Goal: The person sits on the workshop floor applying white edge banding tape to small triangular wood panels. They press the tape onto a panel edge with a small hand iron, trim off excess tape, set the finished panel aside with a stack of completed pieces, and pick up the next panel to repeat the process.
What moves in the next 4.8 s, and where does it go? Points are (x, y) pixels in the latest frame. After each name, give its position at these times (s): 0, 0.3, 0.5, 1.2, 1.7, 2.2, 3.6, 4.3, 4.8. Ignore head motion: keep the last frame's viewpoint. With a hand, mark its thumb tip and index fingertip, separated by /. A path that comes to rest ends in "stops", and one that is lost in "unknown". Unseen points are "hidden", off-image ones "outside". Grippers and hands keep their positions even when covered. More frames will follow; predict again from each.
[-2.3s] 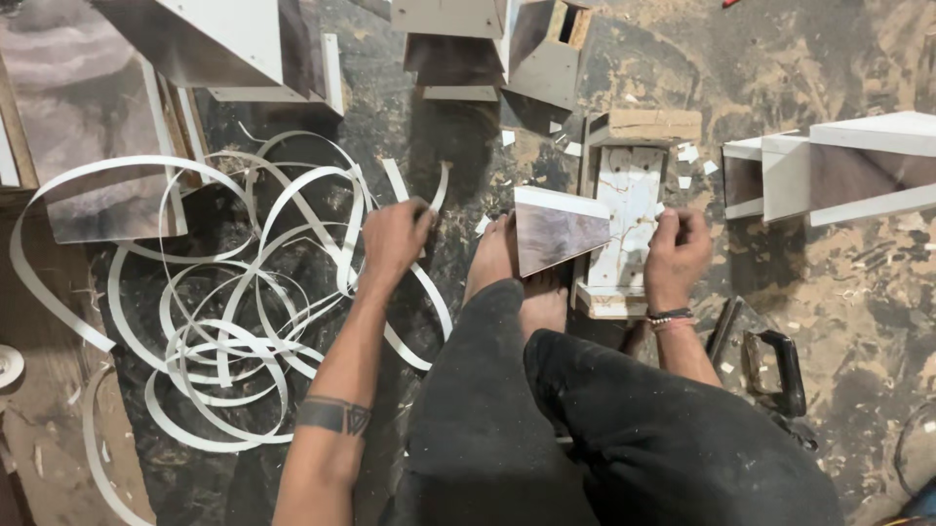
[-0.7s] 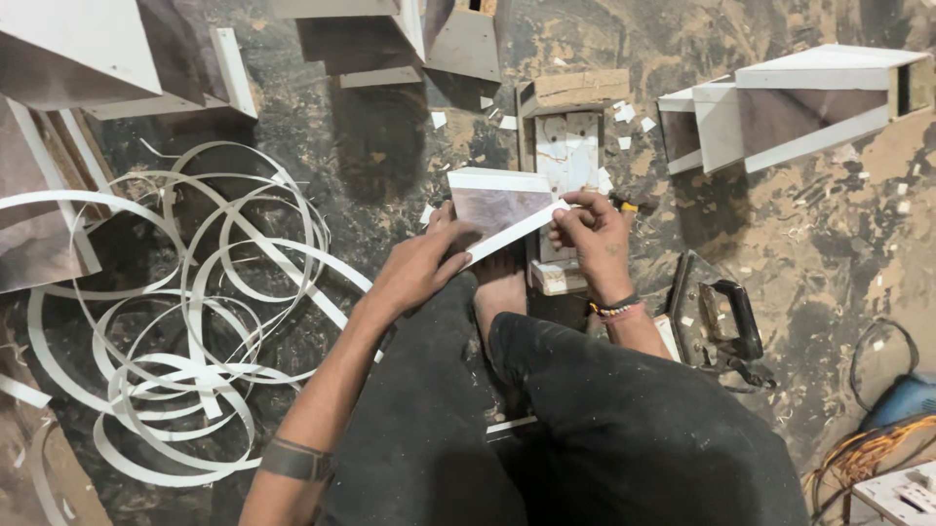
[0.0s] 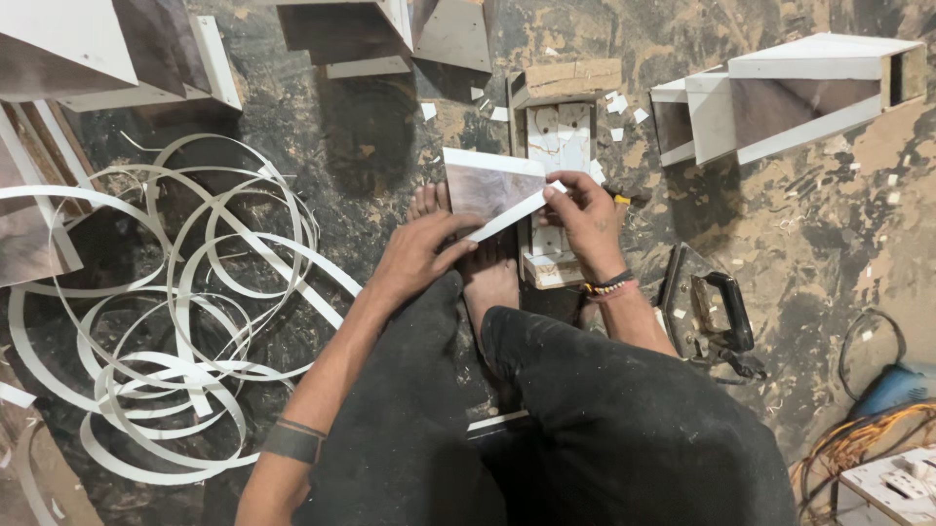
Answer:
tapered wooden box with marbled and white panels: (491, 187) (491, 187) (501, 178) (490, 154) (491, 145) (495, 138) (476, 151) (481, 141) (481, 141)
small hand iron with black handle: (708, 308) (708, 308) (708, 308) (708, 308) (708, 308) (727, 291) (555, 196) (503, 216) (496, 212)
short white edge banding strip: (513, 215) (514, 229) (517, 216) (517, 176) (525, 167) (527, 164) (485, 195) (450, 220) (452, 217)
left hand: (472, 249)/(477, 224) (474, 256)/(477, 231) (475, 232)/(483, 211) (484, 212)/(487, 196) (501, 202)/(499, 186) (509, 193)/(506, 179) (497, 209)/(484, 196) (468, 221)/(458, 205) (457, 217)/(455, 216)
right hand: (550, 193)/(551, 181) (555, 206)/(553, 197) (559, 199)/(560, 191) (545, 160)/(554, 145) (600, 160)/(608, 146) (745, 270)/(747, 280) (561, 191)/(596, 179) (498, 200)/(531, 179) (482, 196)/(521, 189)

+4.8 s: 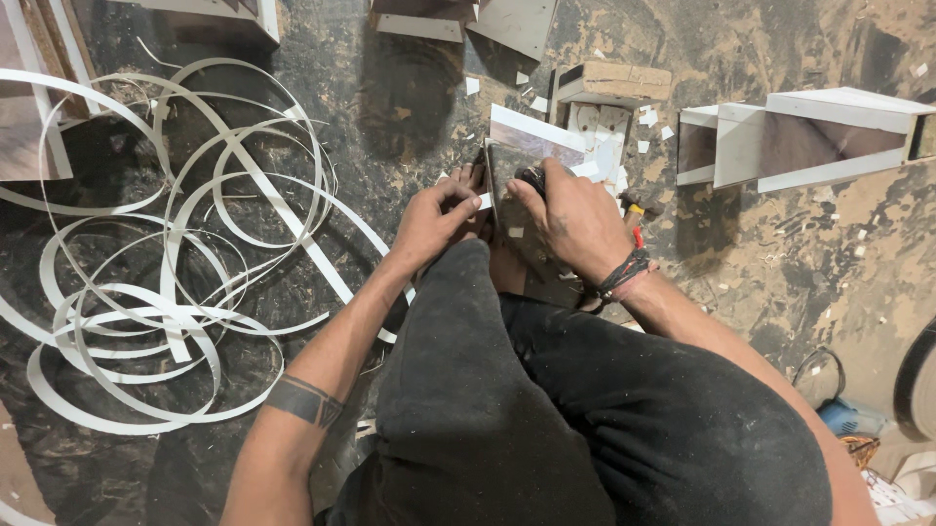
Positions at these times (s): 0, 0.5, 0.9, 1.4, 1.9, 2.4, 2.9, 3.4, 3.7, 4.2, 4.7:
tapered wooden box with marbled and white panels: (532, 139) (532, 139) (532, 139) (532, 139) (532, 139) (532, 139) (521, 143) (543, 146) (560, 150) (546, 147) (536, 148)
small hand iron with black handle: (529, 205) (526, 198) (527, 197) (528, 197) (530, 196) (533, 194) (573, 201) (670, 219) (691, 313) (713, 326) (713, 326)
short white edge banding strip: (484, 202) (480, 195) (481, 194) (584, 161) (584, 161) (584, 161) (511, 186) (549, 176) (567, 180) (555, 177) (543, 178)
left hand: (477, 203)/(472, 202) (475, 197)/(473, 196) (478, 193)/(478, 189) (477, 192)/(473, 191) (441, 205)/(427, 167) (483, 191)/(481, 182) (484, 199)/(476, 190) (486, 200)/(477, 168) (492, 212)/(497, 184) stops
right hand: (516, 187)/(550, 187) (511, 181)/(546, 185) (511, 180)/(546, 182) (508, 177)/(545, 182) (509, 176)/(546, 181) (516, 176)/(552, 175) (562, 186)/(594, 183) (653, 221)/(671, 219) (690, 298)/(693, 306) (571, 198)/(598, 144) (558, 186)/(568, 135)

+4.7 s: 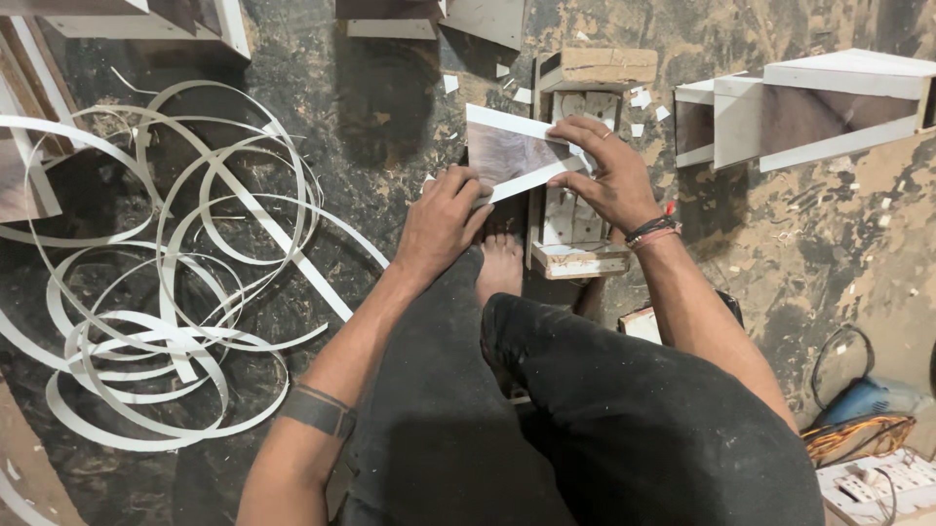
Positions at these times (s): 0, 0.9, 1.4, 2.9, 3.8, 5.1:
tapered wooden box with marbled and white panels: (515, 152) (513, 152) (485, 179) (506, 145) (515, 147) (513, 149)
short white edge banding strip: (529, 180) (520, 183) (485, 199) (541, 176) (537, 176) (521, 174)
left hand: (489, 211)/(483, 192) (487, 207)/(469, 173) (472, 211)/(467, 203) (471, 225)/(522, 192) (475, 229)/(504, 199) (468, 202)/(465, 185)
right hand: (550, 184)/(556, 132) (547, 178)/(554, 127) (455, 159)/(458, 114) (545, 87)/(523, 116) (569, 162)/(584, 160) (553, 195)/(574, 128)

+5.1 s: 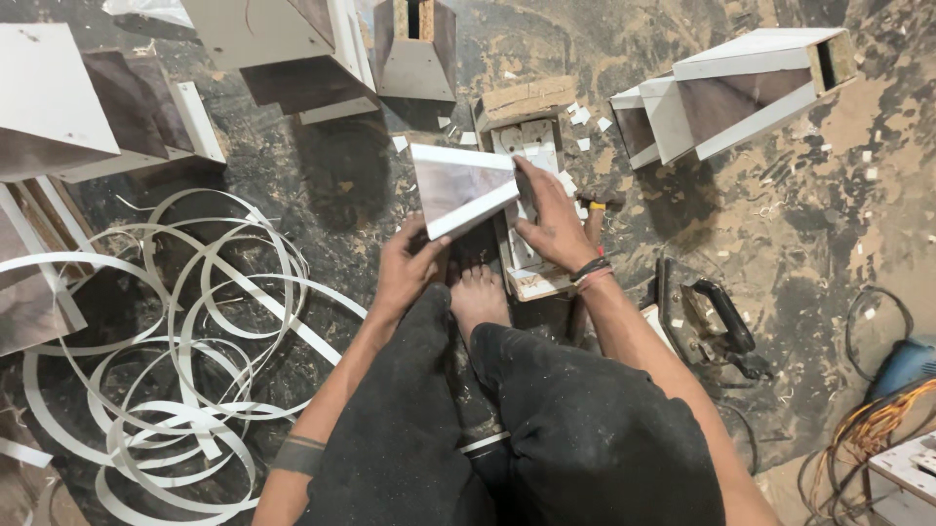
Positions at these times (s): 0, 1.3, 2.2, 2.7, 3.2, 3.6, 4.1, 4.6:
tapered wooden box with marbled and white panels: (462, 190) (480, 245) (495, 256) (503, 252) (514, 253) (511, 251) (756, 157) (891, 46)
short white edge banding strip: (474, 210) (464, 241) hidden hidden hidden hidden hidden hidden
left hand: (444, 243)/(440, 229) (397, 232)/(427, 221) (425, 227)/(431, 212) (465, 276)/(459, 250) (463, 268)/(458, 250) (459, 271)/(459, 247) (447, 270)/(442, 254) (457, 267)/(457, 255)
right hand: (517, 221)/(520, 157) (514, 288)/(545, 210) (537, 268)/(559, 196) (543, 261)/(572, 195) (542, 261)/(574, 199) (532, 270)/(567, 205) (704, 223)/(801, 200) (849, 65)/outside

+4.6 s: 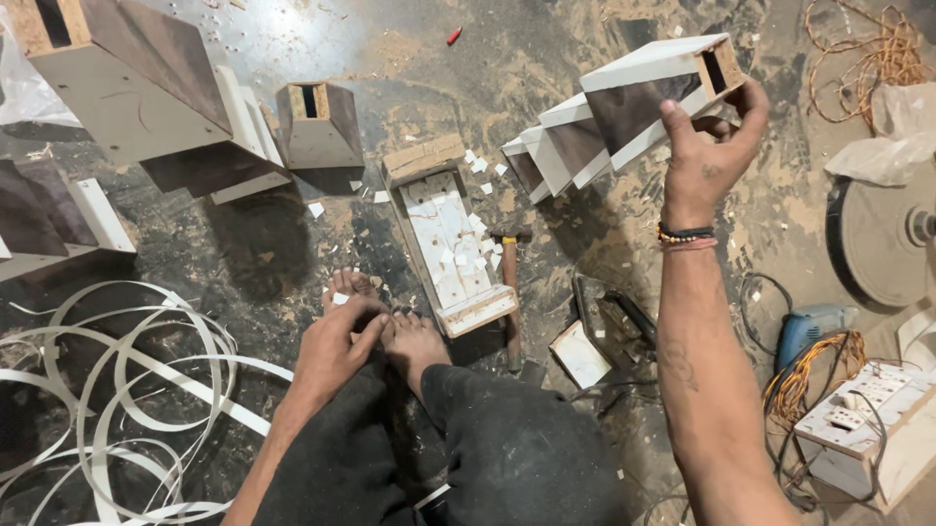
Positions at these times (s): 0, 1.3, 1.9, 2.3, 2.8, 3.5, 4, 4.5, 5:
tapered wooden box with marbled and white panels: (661, 95) (610, 117) stops
tapered wooden box with white panels: (319, 124) (310, 138) (391, 250) (388, 251) stops
long white edge banding strip: (234, 359) (234, 359) (234, 359) (234, 359) (266, 383) (350, 335) (349, 310) (388, 280) (362, 322)
tangle of white edge banding tape: (110, 416) (110, 416) (110, 416) (110, 416) (110, 416) (110, 416) (89, 516) (91, 508) outside
left hand: (383, 319)/(382, 308) (380, 319)/(379, 307) (353, 317)/(344, 296) (312, 353)/(314, 323) (275, 351)/(250, 358) (350, 359)/(334, 344) outside (342, 347)/(329, 342) outside
right hand: (663, 107)/(738, 79) (341, 148)/(326, 98) (432, 246)/(443, 226) (435, 243)/(441, 228) (464, 231)/(464, 229) (420, 292)/(420, 296) (455, 253)/(443, 244) (526, 183)/(521, 173) (539, 179)/(533, 170)

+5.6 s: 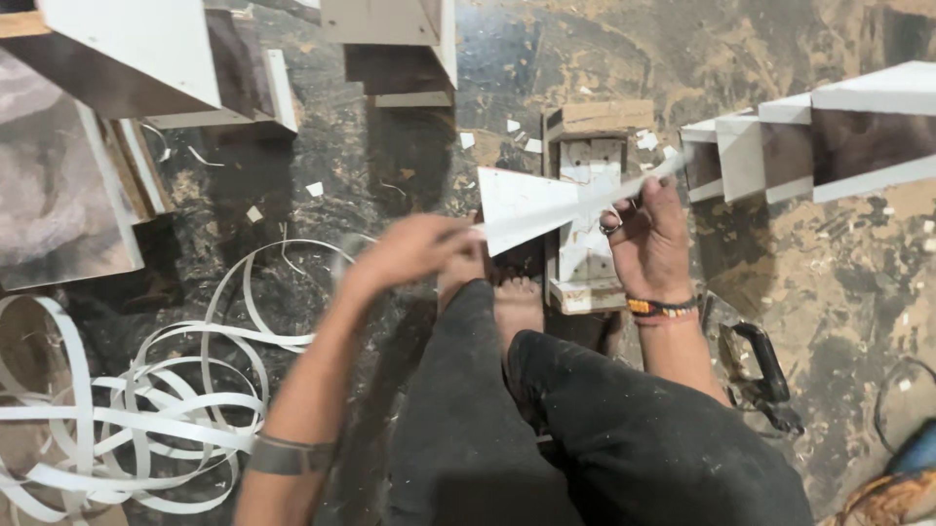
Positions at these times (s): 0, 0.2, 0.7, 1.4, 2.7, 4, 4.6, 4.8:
small hand iron with black handle: (746, 358) (746, 358) (746, 358) (746, 358) (592, 222) (487, 206) (476, 210) (476, 209)
long white edge banding strip: (534, 224) (452, 194) (345, 127) (347, 122) (316, 126) (251, 169) (236, 184) (234, 193)
left hand: (482, 236)/(480, 239) (413, 203)/(395, 207) (520, 194)/(538, 174) (507, 188)/(526, 175) (525, 182)/(533, 181) (478, 173)/(474, 166) (479, 162)/(472, 137) (480, 159)/(475, 132)
right hand: (655, 183)/(653, 184) (593, 196)/(596, 197) (563, 198)/(572, 177) (628, 213)/(642, 192) (606, 206)/(636, 203) (501, 155)/(545, 156) (499, 145)/(545, 150) (498, 145)/(542, 148)

